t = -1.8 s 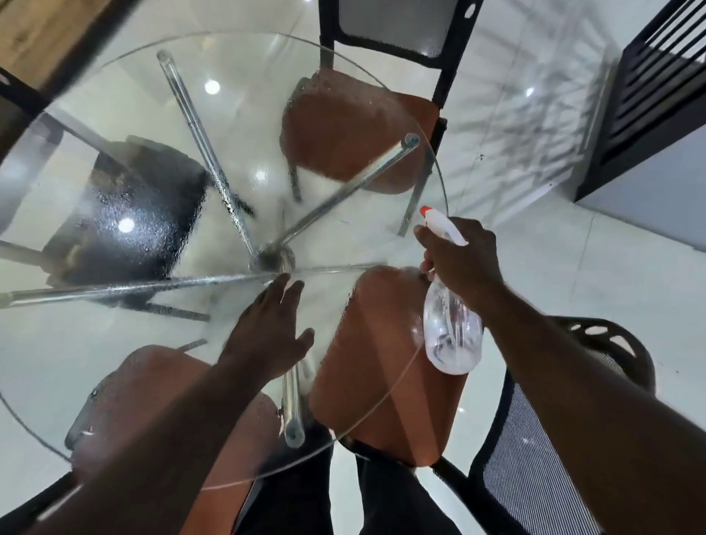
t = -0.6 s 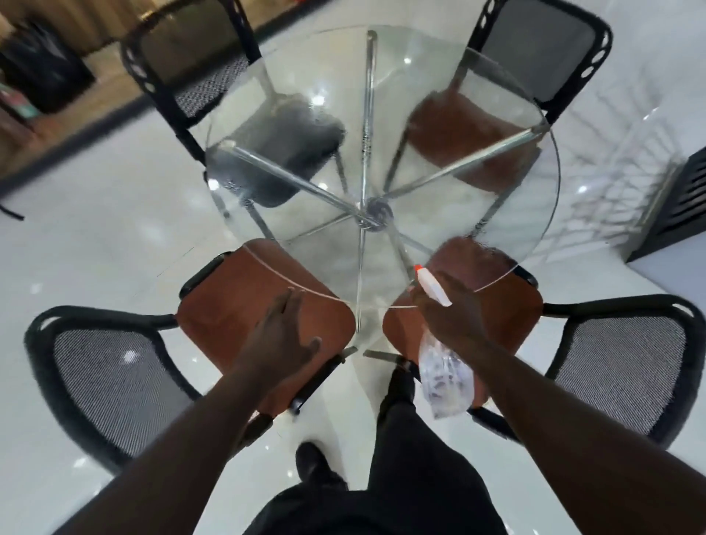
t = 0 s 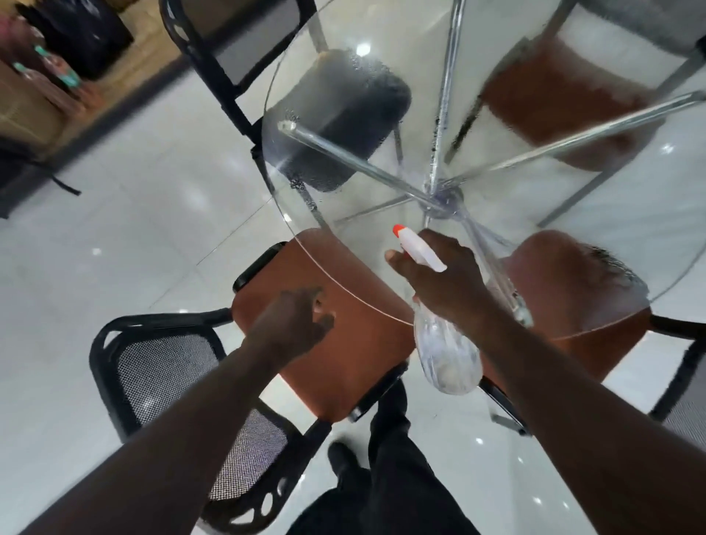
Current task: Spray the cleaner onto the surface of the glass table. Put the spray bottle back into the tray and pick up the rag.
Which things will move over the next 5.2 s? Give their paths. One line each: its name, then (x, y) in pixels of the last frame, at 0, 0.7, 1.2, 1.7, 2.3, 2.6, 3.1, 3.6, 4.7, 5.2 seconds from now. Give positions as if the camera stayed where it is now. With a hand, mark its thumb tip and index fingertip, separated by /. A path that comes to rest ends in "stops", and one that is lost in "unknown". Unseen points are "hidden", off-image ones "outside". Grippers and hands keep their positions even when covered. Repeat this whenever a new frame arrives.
clear spray bottle with white and red trigger: (445, 325) (242, 283) (95, 231) (215, 227) (183, 115) (236, 66) (319, 32) outside outside outside
left hand: (332, 314)/(326, 293) (119, 279)/(124, 271) outside (121, 107)/(139, 92) outside outside outside outside outside outside
right hand: (392, 251)/(410, 258) (168, 188)/(212, 196) (38, 128)/(71, 154) (236, 148)/(249, 163) (220, 24)/(225, 53) outside/(278, 7) outside outside outside outside

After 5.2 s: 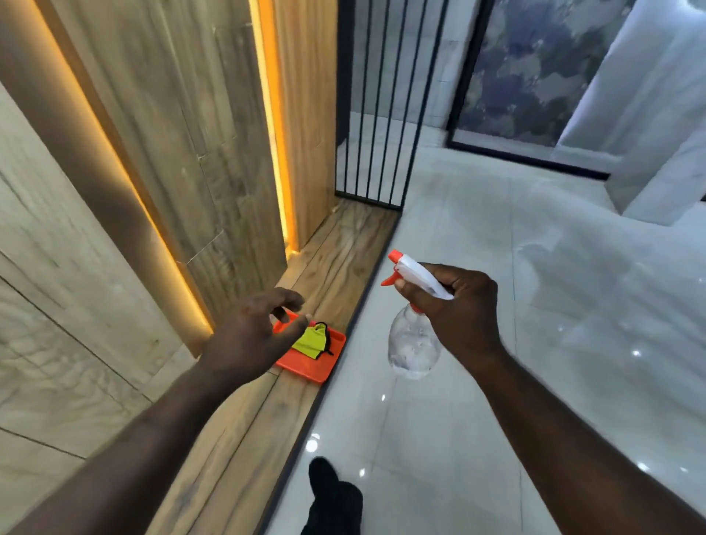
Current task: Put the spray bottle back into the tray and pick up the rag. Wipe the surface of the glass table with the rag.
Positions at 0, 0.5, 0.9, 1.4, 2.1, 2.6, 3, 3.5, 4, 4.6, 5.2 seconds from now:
clear spray bottle with white and red trigger: (415, 325) (335, 257) (312, 270) (289, 305) (290, 318) (290, 318) (290, 318) (290, 318) hidden hidden hidden
yellow rag with black trim: (311, 340) (311, 340) (311, 340) (311, 340) (311, 340) (313, 341) (299, 276) (316, 218) (592, 291) outside hidden
left hand: (306, 317)/(302, 302) (279, 252)/(275, 248) (297, 285)/(290, 287) (294, 322)/(289, 324) (297, 331)/(296, 330) (318, 360)/(315, 366) (310, 271)/(279, 274) (320, 212)/(316, 208) (679, 274)/outside outside unknown
right hand: (400, 283)/(403, 272) (324, 235)/(320, 230) (313, 258)/(310, 256) (287, 295)/(289, 295) (297, 317)/(299, 308) (309, 330)/(310, 334) (306, 270)/(298, 272) (314, 214)/(306, 212) (581, 283)/(574, 295) outside unknown

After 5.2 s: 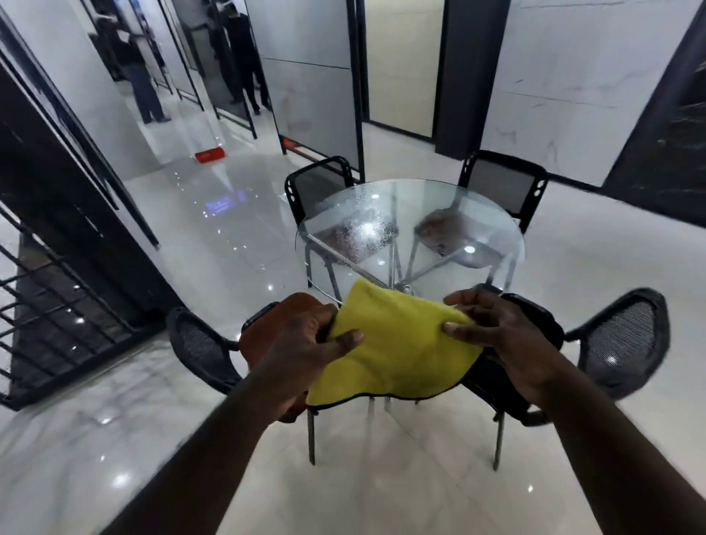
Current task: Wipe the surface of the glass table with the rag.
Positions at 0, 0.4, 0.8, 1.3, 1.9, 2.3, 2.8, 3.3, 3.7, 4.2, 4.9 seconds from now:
yellow rag with black trim: (393, 344) (353, 267) (371, 203) (385, 206) (375, 229) (373, 233) (358, 246) (367, 270) (356, 270) (355, 275) (335, 265)
left hand: (367, 329)/(357, 325) (343, 281)/(331, 268) (349, 206)/(332, 195) (393, 225)/(372, 226) (365, 233)/(358, 235) (358, 239)/(351, 245) (367, 248)/(362, 265) (356, 276)/(360, 285) (332, 306)/(328, 306) (325, 296)/(322, 298) (332, 296)/(319, 296)
right hand: (441, 335)/(446, 303) (364, 256)/(372, 250) (379, 188)/(380, 194) (369, 195)/(365, 216) (369, 248)/(363, 242) (370, 245)/(372, 246) (372, 285)/(367, 279) (368, 298)/(355, 266) (346, 299)/(335, 284) (353, 299)/(341, 294) (326, 281)/(316, 276)

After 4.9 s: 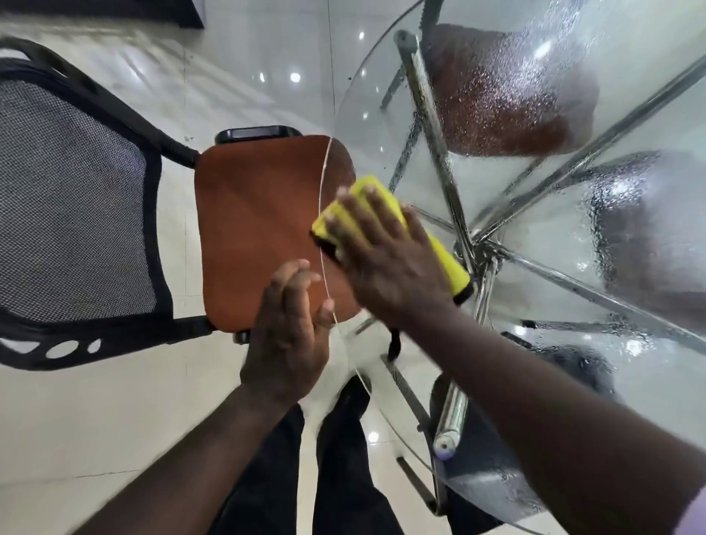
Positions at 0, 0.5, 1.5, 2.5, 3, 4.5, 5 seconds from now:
yellow rag with black trim: (392, 245) (412, 251) (488, 186) (428, 50) (426, 48) (616, 241) (643, 338)
left hand: (333, 300)/(312, 267) (362, 319)/(321, 258) (388, 203)/(349, 142) (390, 203)/(362, 143) (388, 208)/(364, 145) (432, 260)/(440, 190) (429, 349)/(471, 304)
right hand: (352, 239)/(344, 202) (359, 256)/(352, 217) (448, 178)/(448, 140) (388, 44)/(378, 7) (385, 50)/(376, 13) (580, 219)/(589, 189) (614, 311)/(636, 293)

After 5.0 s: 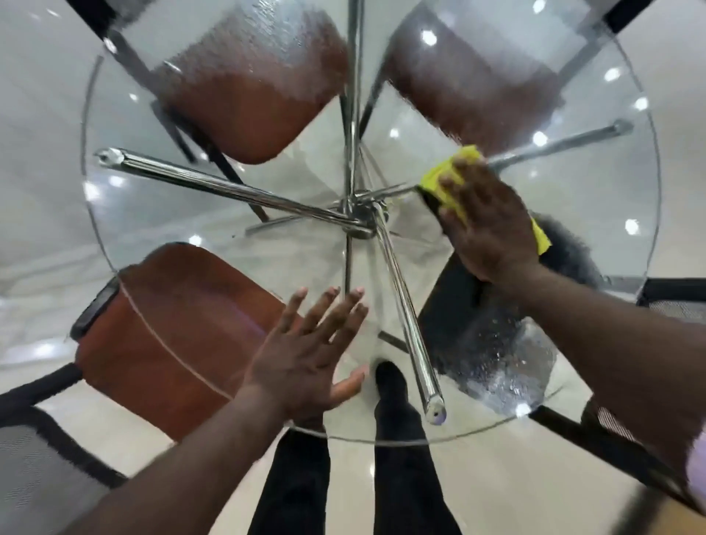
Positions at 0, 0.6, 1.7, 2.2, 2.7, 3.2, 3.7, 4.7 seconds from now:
yellow rag with black trim: (483, 207) (551, 319) (586, 264) (580, 251) (603, 320) (638, 269) (612, 207) (642, 277)
left hand: (358, 364)/(356, 301) (357, 368)/(356, 302) (436, 286)/(437, 227) (448, 290)/(446, 228) (487, 283)/(478, 222) (529, 280)/(524, 221) (520, 281)/(521, 220) (519, 282)/(520, 222)
right hand: (450, 207)/(453, 177) (509, 298)/(533, 275) (545, 238)/(567, 211) (523, 248)/(538, 212) (563, 315)/(589, 277) (588, 266)/(620, 229) (576, 205)/(594, 167) (604, 263)/(620, 239)

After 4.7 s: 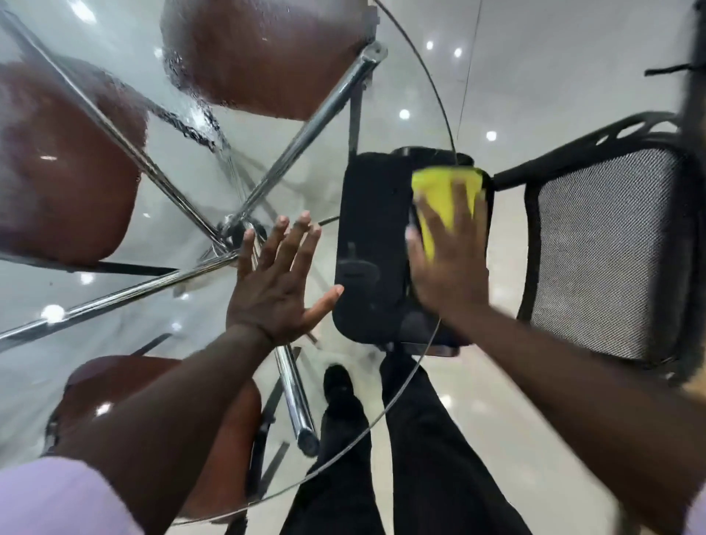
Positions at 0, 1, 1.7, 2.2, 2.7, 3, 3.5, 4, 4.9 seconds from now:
yellow rag with black trim: (449, 221) (405, 386) hidden hidden hidden hidden outside outside (354, 67)
left hand: (333, 287)/(308, 226) (330, 373)/(313, 322) unknown
right hand: (407, 225)/(416, 188) (371, 380)/(419, 345) unknown

